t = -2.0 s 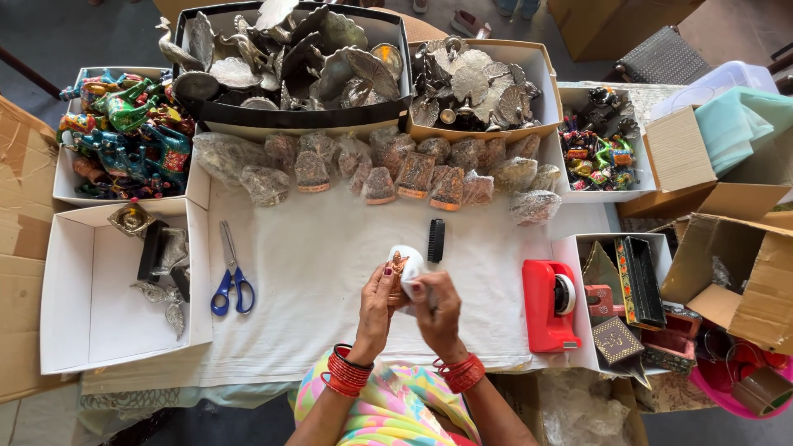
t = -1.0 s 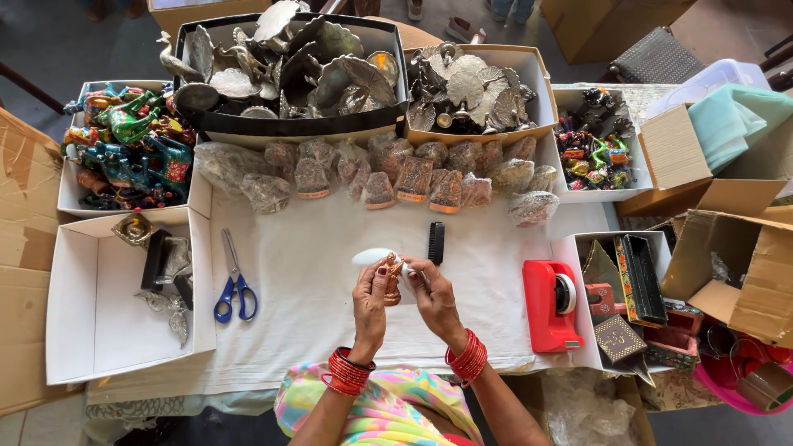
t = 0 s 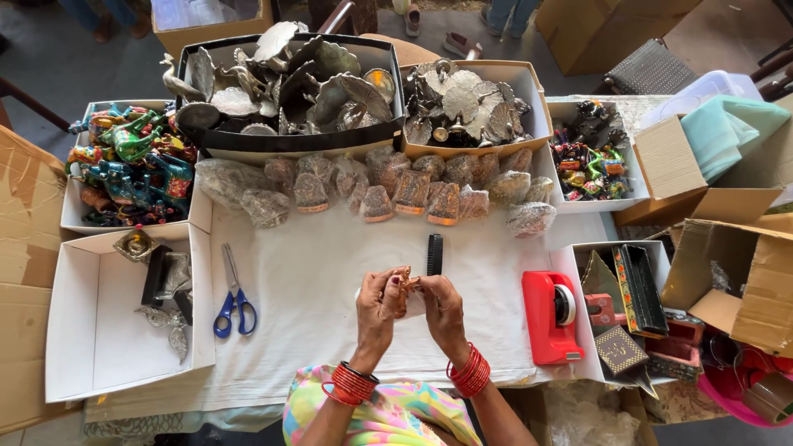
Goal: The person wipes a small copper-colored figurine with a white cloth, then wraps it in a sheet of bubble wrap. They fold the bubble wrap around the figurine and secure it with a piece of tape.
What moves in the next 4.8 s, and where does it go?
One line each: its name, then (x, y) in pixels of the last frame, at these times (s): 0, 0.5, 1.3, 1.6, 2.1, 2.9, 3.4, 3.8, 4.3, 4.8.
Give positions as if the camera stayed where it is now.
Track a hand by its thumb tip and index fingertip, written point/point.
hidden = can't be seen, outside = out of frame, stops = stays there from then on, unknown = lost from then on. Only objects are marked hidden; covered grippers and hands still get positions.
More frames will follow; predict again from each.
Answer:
small copper figurine: (403, 290) (402, 286) (393, 291) (387, 292) (389, 288) (377, 275) (378, 273) (382, 289) (377, 290) (373, 295)
white cloth: (415, 301) (413, 293) (403, 319) (401, 318) (406, 315) (391, 292) (388, 291) (394, 280) (387, 275) (381, 273)
left hand: (396, 279)/(402, 268) (396, 280)/(402, 273) (382, 279)/(390, 269) (379, 283)/(382, 269) (378, 276)/(386, 264) (369, 272)/(375, 259) (368, 273)/(372, 258) (369, 276)/(381, 263) (365, 277)/(376, 265) (360, 278)/(373, 267)
right hand: (419, 286)/(415, 279) (423, 292)/(417, 285) (413, 299)/(407, 291) (407, 294)/(402, 287) (409, 290)/(406, 282) (392, 311)/(382, 304) (387, 306)/(380, 296) (397, 281)/(394, 262) (393, 292)/(384, 274) (393, 303)/(377, 283)

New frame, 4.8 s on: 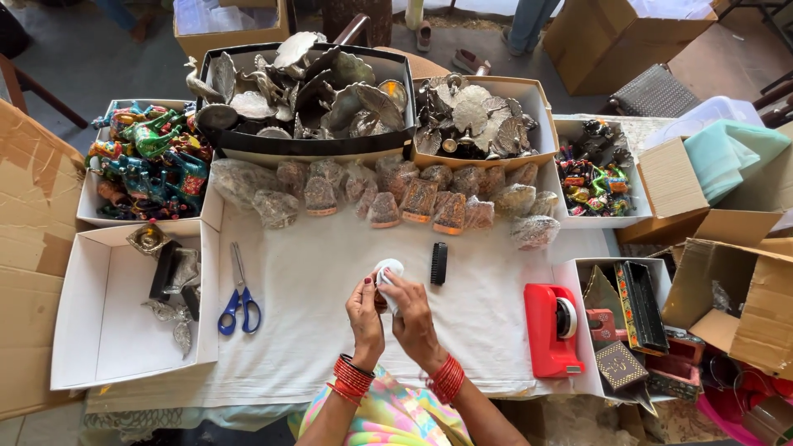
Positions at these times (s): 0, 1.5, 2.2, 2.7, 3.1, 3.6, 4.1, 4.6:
small copper figurine: (379, 299) (389, 295) (373, 296) (381, 297) (374, 296) (371, 293) stops
left hand: (368, 281)/(381, 271) (377, 281)/(391, 274) (351, 278)/(377, 268) (357, 279)/(384, 272) (352, 277)/(379, 269) stops
right hand: (399, 307)/(385, 286) (406, 298)/(397, 265) (385, 313)/(381, 285) (399, 297)/(394, 265) (395, 308)/(384, 275) (388, 322)/(375, 293) (390, 335)/(371, 302) (390, 331)/(379, 300)

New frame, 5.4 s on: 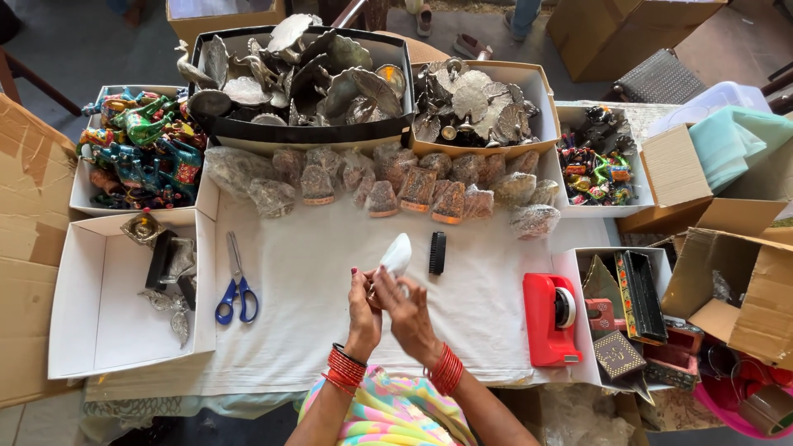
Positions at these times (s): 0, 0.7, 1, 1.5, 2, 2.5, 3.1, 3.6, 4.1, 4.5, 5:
small copper figurine: (373, 292) (382, 290) (367, 280) (371, 284) (385, 292) (389, 285) (381, 291) (376, 285) (379, 265) (398, 277) (381, 265)
white cloth: (396, 256) (404, 249) (386, 274) (390, 261) (395, 268) (383, 272) (371, 256) (373, 256) (391, 255) (420, 259) (492, 266)
left hand: (352, 273)/(380, 270) (356, 271)/(380, 269) (354, 269)/(364, 263) (358, 268)/(371, 264) (387, 280)/(383, 269) (384, 274)/(384, 265) (374, 274)/(382, 270) (369, 265)/(378, 259) (370, 252)/(386, 251) (401, 280)/(403, 277) (385, 270)/(376, 263)
right hand: (390, 303)/(377, 273) (402, 286)/(393, 255) (388, 327)/(375, 294) (394, 313)/(383, 281) (406, 291)/(399, 255) (400, 297)/(404, 260) (398, 296)/(395, 251) (394, 306)/(388, 263) (399, 312)/(384, 275) (446, 278)/(445, 247) (515, 350)/(528, 339)

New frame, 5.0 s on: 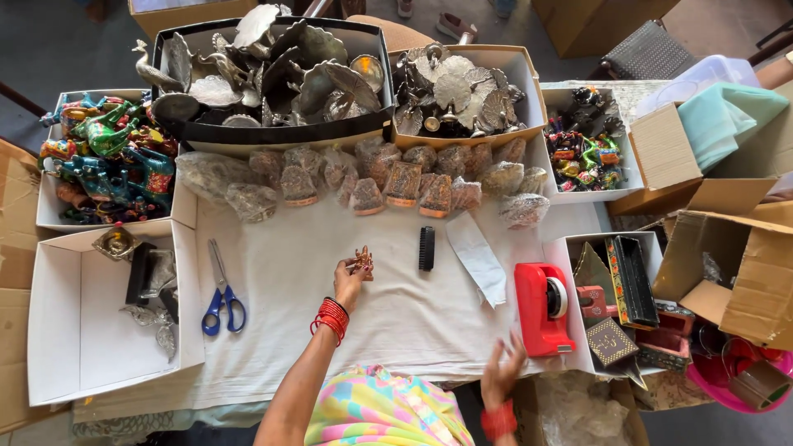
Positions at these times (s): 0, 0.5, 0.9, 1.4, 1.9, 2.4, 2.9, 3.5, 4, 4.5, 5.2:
clear plastic wrap sheet: hidden hidden hidden (614, 372) (402, 258) (373, 245) (387, 249) (372, 250) (365, 253) (375, 258) (377, 250)
left hand: (367, 267)/(358, 260) (361, 261)/(358, 259) (354, 264)/(349, 255) (355, 262)/(351, 255) (368, 252)/(384, 243) (351, 258)/(335, 260) (352, 257)/(337, 260) (320, 239)/(313, 246) (327, 241)/(327, 247) (324, 238)/(323, 243) (280, 239)/(276, 245)
right hand: (500, 341)/(512, 330) (543, 372)/(546, 374) (548, 387)/(544, 384) (551, 358)/(540, 347) (439, 252)/(422, 243) (425, 242)/(412, 240) (423, 232)/(420, 227) (431, 246)/(433, 219) (381, 260)/(406, 216) (422, 232)/(417, 238) (475, 231)/(472, 230)

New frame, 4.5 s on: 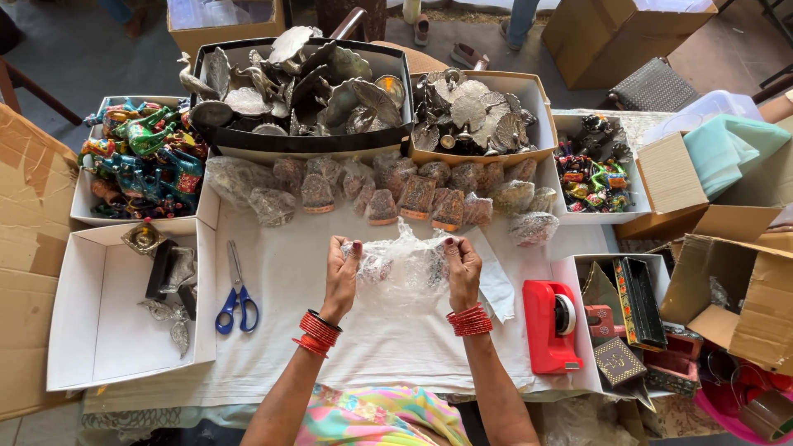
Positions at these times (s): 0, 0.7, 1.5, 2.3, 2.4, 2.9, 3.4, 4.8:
clear plastic wrap sheet: (401, 264) (403, 256) (402, 269) (395, 311) (398, 311) (393, 306) (390, 297) (367, 302)
clear plastic wrap sheet: hidden hidden hidden hidden hidden hidden (624, 417) (413, 262)
left hand: (355, 242)/(352, 247) (313, 240)/(308, 246) (358, 271)/(354, 257) (387, 335)/(381, 321) (385, 334)/(380, 321) (384, 333)/(378, 320) (393, 323)/(387, 307) (403, 327)/(394, 312)
right hand: (447, 241)/(442, 247) (497, 243)/(494, 241) (476, 286)/(467, 289) (564, 413)/(567, 399) (560, 408)/(561, 394) (565, 387)/(558, 376) (544, 370)/(534, 364) (427, 281)/(427, 258)

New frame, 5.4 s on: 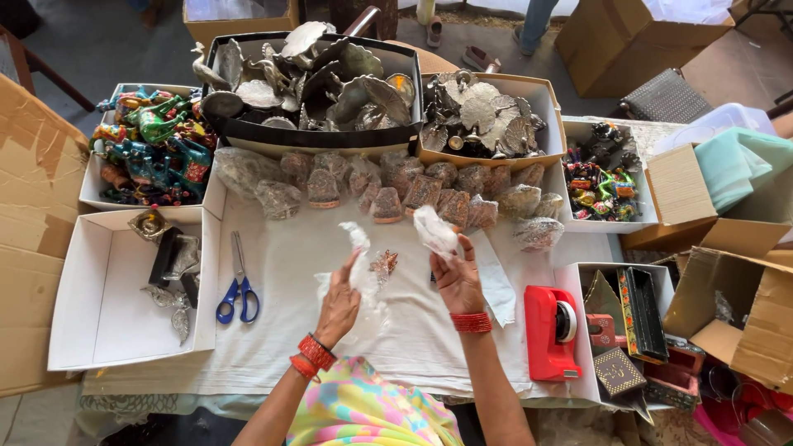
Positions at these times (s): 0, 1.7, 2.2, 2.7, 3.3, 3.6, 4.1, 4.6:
clear plastic wrap sheet: (436, 233) (349, 227) (386, 232) (382, 220) (381, 229) (381, 230) (386, 230) (396, 224)
left hand: (353, 292)/(353, 253) (352, 236)/(358, 230) (395, 249)/(375, 224) (364, 210)/(359, 209) (364, 204)/(369, 218) (358, 201)/(364, 220) (373, 207)/(377, 219) (384, 226)/(373, 228)

